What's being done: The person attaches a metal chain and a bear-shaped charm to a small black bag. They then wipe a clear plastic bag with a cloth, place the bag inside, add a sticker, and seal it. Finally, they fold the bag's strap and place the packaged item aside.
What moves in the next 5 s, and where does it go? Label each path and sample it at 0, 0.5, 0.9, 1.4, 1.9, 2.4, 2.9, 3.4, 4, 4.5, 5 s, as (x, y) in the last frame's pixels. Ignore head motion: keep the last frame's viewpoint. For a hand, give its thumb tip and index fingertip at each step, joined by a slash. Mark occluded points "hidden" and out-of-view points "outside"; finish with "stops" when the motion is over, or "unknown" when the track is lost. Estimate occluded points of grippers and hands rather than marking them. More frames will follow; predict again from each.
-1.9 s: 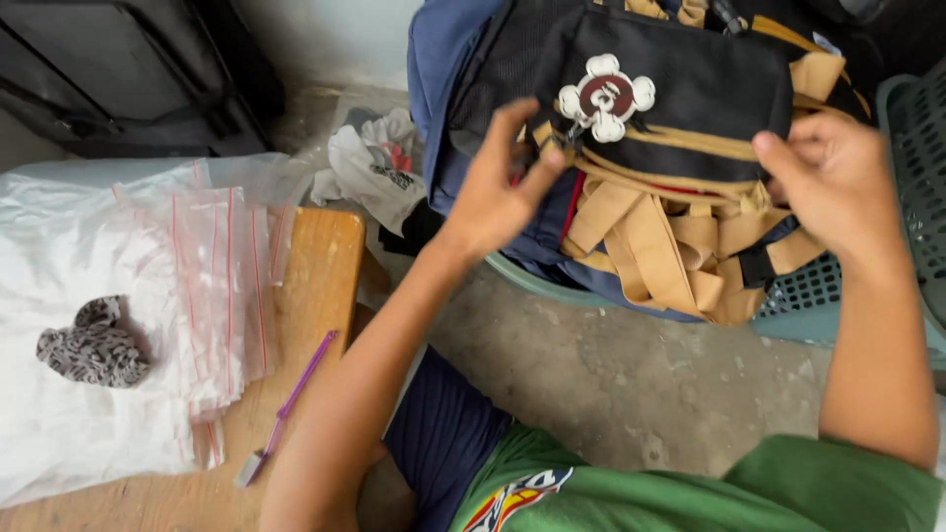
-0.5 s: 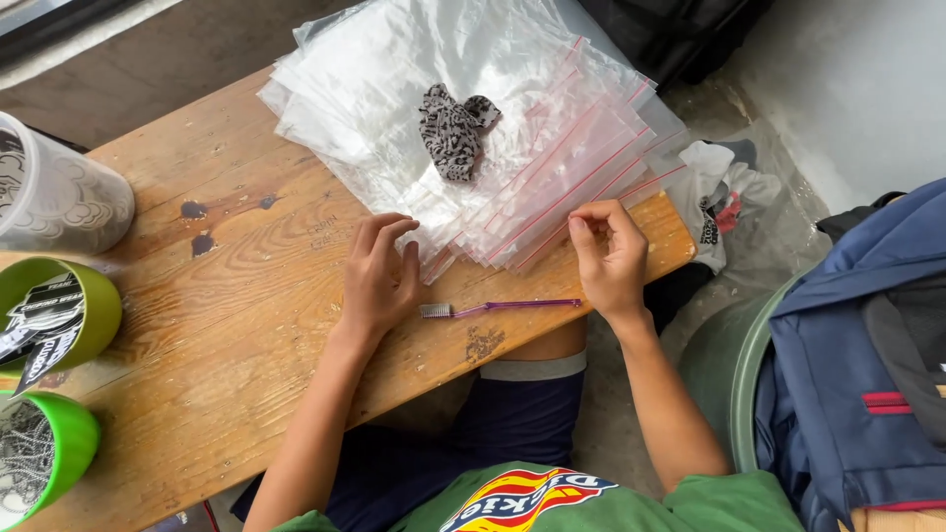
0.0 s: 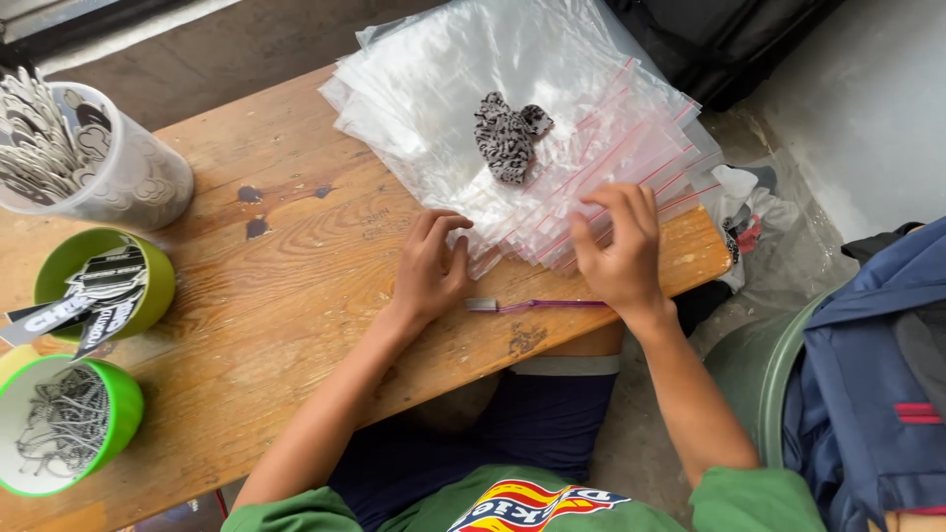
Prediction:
leopard-print cloth: (508, 137) (497, 121) hidden hidden hidden (500, 123) (507, 129) (514, 135) hidden hidden (489, 127)
small clear zip bag: hidden hidden hidden hidden hidden hidden (466, 245) (463, 246) (478, 252) (467, 247) (381, 233)
stack of large clear zip bags: (520, 130) (518, 121) (506, 124) (504, 123) (506, 120) (504, 116) (520, 116) (511, 113) (521, 108) (515, 109) (516, 121)
left hand: (462, 237)/(470, 226) (420, 230)/(427, 207) (416, 229)/(420, 213) (438, 219)/(444, 202) (437, 154)/(441, 156) (470, 128)/(470, 110) (458, 199)/(463, 194) (478, 138)/(462, 119) (494, 205)/(511, 189) (477, 193)/(481, 194) (340, 289)/(349, 288)
right hand: (573, 211)/(583, 206) (429, 185)/(478, 137) (490, 112)/(508, 128) (489, 113)/(509, 133) (496, 108)/(514, 128) (458, 161)/(482, 126) (524, 133)/(517, 132) (480, 184)/(484, 145) (523, 93)/(525, 95) (521, 102)/(513, 99) (467, 214)/(487, 147)

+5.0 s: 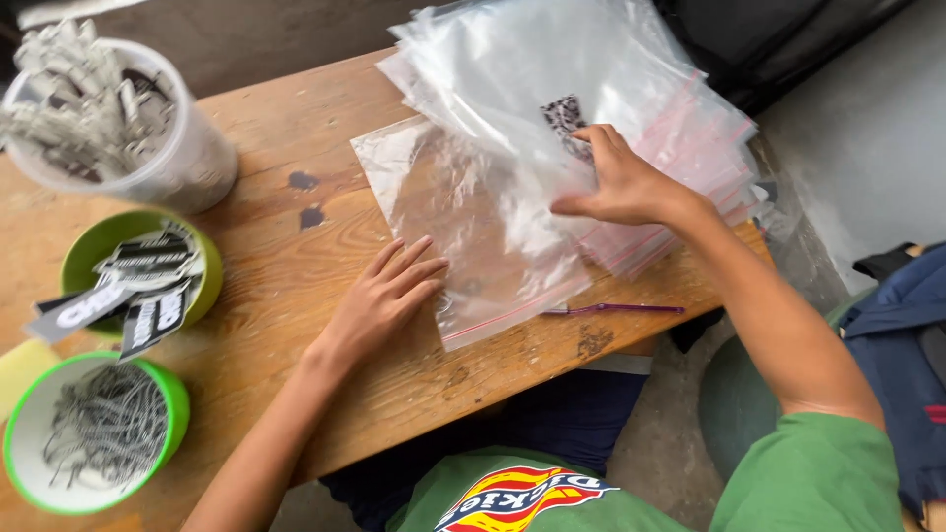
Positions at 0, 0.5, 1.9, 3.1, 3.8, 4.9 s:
leopard-print cloth: (571, 127) (461, 158) (342, 297) (322, 281) (358, 198) (424, 203)
small clear zip bag: (470, 229) (377, 267) (356, 265) (369, 270) (370, 273) (378, 272)
left hand: (428, 286)/(436, 286) (311, 316)/(318, 285) (368, 371)/(285, 272) (370, 356)/(290, 276) (364, 356)/(298, 278) (366, 362)/(334, 291)
right hand: (559, 215)/(577, 148) (464, 183)/(450, 140) (354, 304)/(324, 272) (331, 290)/(336, 284) (371, 212)/(369, 205) (440, 223)/(432, 215)

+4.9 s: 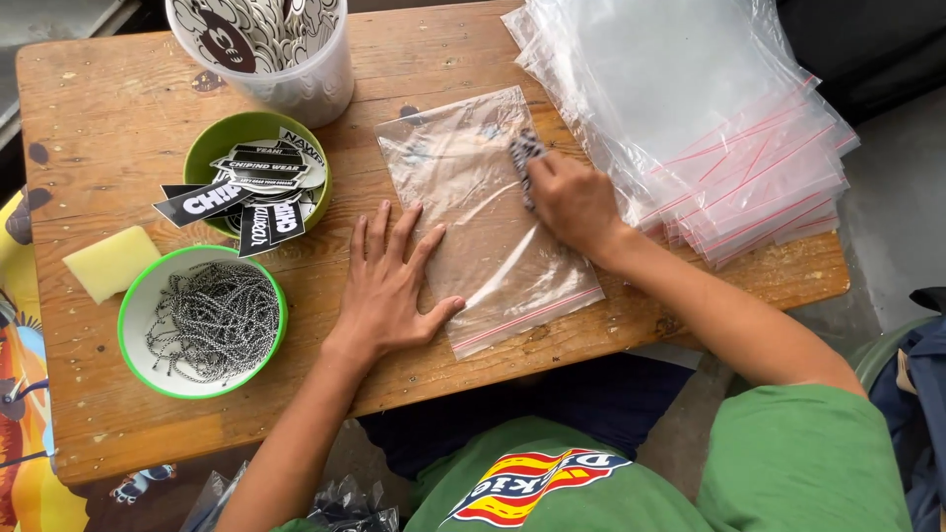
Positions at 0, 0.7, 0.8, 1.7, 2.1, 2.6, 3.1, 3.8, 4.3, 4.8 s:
leopard-print cloth: (528, 163) (557, 234) (512, 269) (495, 326) (653, 247) (700, 209) (576, 248) (465, 376) (431, 211) (435, 140)
small clear zip bag: (488, 220) (483, 221) (487, 222) (487, 225) (490, 219) (508, 221) (500, 217) stops
left hand: (464, 305)/(441, 231) (462, 298)/(442, 233) (453, 284)/(444, 234) (436, 304)/(452, 238) (463, 265)/(462, 268) (423, 176)/(442, 189) (453, 264)/(450, 206) (417, 256)/(437, 195) (465, 300)/(412, 204) (466, 290)/(406, 205)
right hand: (540, 186)/(533, 176) (566, 261)/(557, 252) (521, 294)/(509, 287) (507, 323)/(493, 324) (650, 224)/(640, 216) (741, 186)/(739, 174) (569, 228)/(554, 212) (492, 365)/(464, 371) (433, 250)/(416, 237) (428, 147)/(435, 151)

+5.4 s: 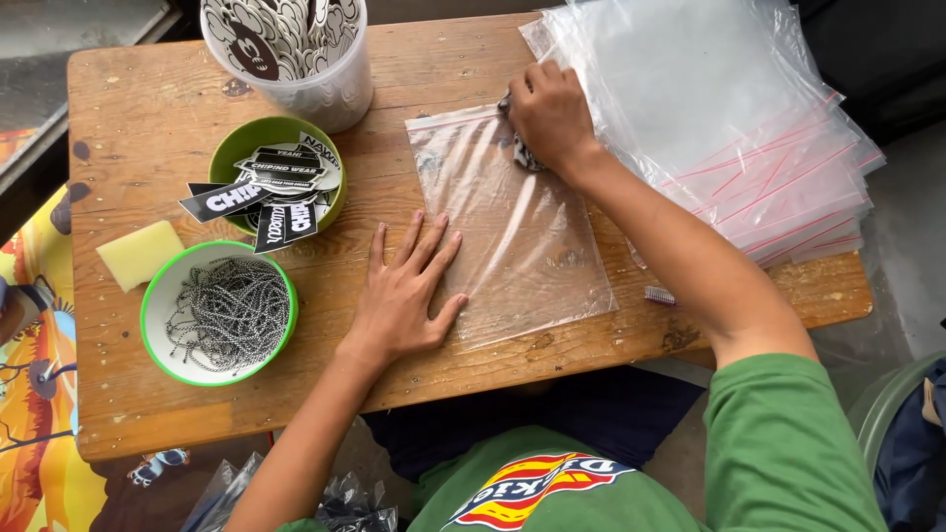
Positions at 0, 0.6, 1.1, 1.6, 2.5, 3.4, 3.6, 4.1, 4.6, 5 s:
leopard-print cloth: (519, 133) (550, 150) (583, 226) (573, 269) (461, 267) (696, 101) (727, 108) stops
small clear zip bag: (508, 225) (506, 221) (503, 220) (500, 219) (504, 227) (512, 223) (531, 231) (504, 206) (489, 199) (482, 203)
left hand: (466, 300)/(461, 234) (465, 300)/(463, 235) (468, 298)/(467, 235) (469, 300)/(466, 238) (439, 328)/(443, 220) (472, 293)/(476, 288) (488, 275)/(487, 274) (438, 171)/(414, 148) (486, 308)/(480, 308) (456, 309)/(464, 285)
right hand: (520, 92)/(519, 88) (566, 146)/(559, 122) (581, 255)/(579, 230) (571, 305)/(572, 283) (472, 303)/(453, 279) (707, 69)/(720, 40) (736, 140)/(749, 105) (582, 228)/(579, 230) (541, 301)/(548, 270) (543, 277)/(537, 275)

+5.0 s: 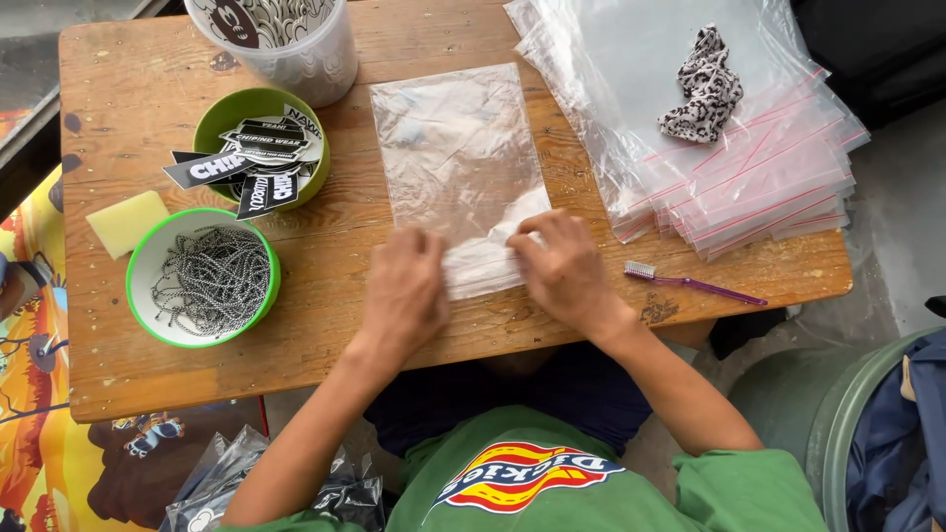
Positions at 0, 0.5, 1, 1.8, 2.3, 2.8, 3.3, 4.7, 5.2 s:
small black pouch with tan zippers and charm: hidden hidden (816, 378) (504, 363) (494, 323) (543, 348) (555, 394) (509, 310) (518, 302)
small clear zip bag: (461, 177) (471, 167) (274, 342) (274, 342) (274, 342) (415, 228) (427, 230) (420, 192) (417, 183)
left hand: (434, 281)/(441, 257) (497, 312)/(476, 245) (536, 353)/(538, 331) (398, 353)/(425, 327) (426, 310)/(430, 284) (428, 316)/(429, 310) (434, 312)/(429, 310) (417, 312)/(441, 267) (435, 309)/(431, 264)
right hand: (519, 251)/(513, 248) (582, 285)/(590, 246) (745, 393)/(758, 387) (526, 442)/(557, 428) (552, 372)/(538, 348) (584, 390)/(581, 364) (607, 417)/(613, 429) (559, 360)/(595, 394) (527, 255)/(534, 209)

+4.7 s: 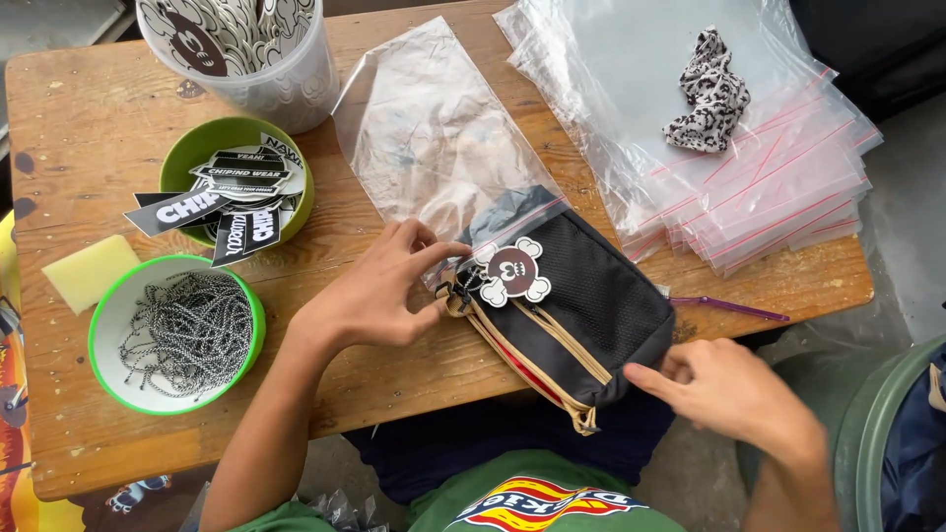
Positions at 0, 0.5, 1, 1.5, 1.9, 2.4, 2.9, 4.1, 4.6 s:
small black pouch with tan zippers and charm: (559, 303) (566, 293) (548, 289) (544, 289) (537, 288) (531, 282) (511, 262) (498, 242) (485, 175)
small clear zip bag: (443, 148) (436, 140) (438, 123) (444, 125) (443, 123) (447, 114) (441, 110) (468, 115) (459, 103)
left hand: (442, 311)/(467, 253) (459, 308)/(451, 253) (450, 270)/(441, 248) (444, 262)/(440, 245) (437, 257)/(435, 245) (457, 278)/(431, 237) (445, 248)/(417, 227) (482, 382)/(434, 211) (460, 287)/(434, 202)
right hand: (625, 363)/(669, 403) (571, 234)/(575, 177) (554, 209)/(560, 194) (554, 204)/(563, 195) (549, 204)/(561, 197) (565, 231)/(545, 173) (544, 203)/(548, 185) (560, 356)/(530, 185) (551, 268)/(536, 170)

